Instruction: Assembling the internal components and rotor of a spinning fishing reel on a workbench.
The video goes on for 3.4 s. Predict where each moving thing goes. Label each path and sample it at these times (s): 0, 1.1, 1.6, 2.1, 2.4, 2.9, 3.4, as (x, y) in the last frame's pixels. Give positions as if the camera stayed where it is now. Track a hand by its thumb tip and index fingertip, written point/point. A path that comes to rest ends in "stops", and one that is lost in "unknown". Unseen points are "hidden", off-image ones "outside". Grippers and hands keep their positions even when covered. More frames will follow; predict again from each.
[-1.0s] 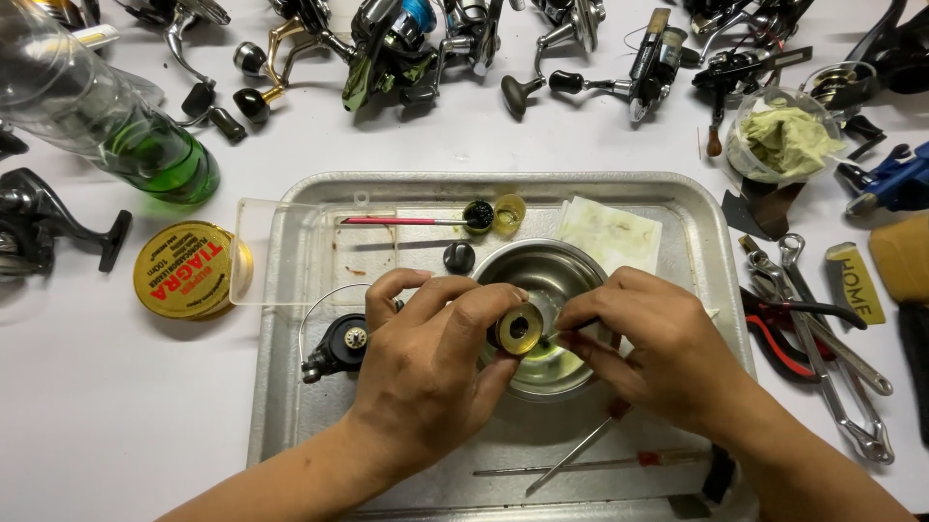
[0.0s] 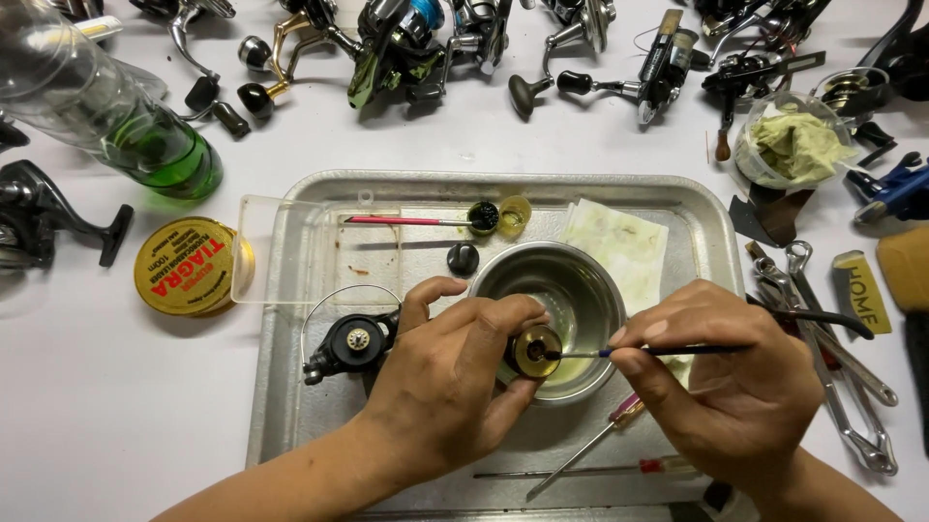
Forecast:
thin dark-handled brush: (610, 352) (575, 376) (577, 363) (580, 370) (575, 366) (576, 374) (576, 374)
right hand: (614, 354)/(658, 338) (586, 386)/(604, 379) (594, 376)/(609, 377) (596, 382)/(604, 379) stops

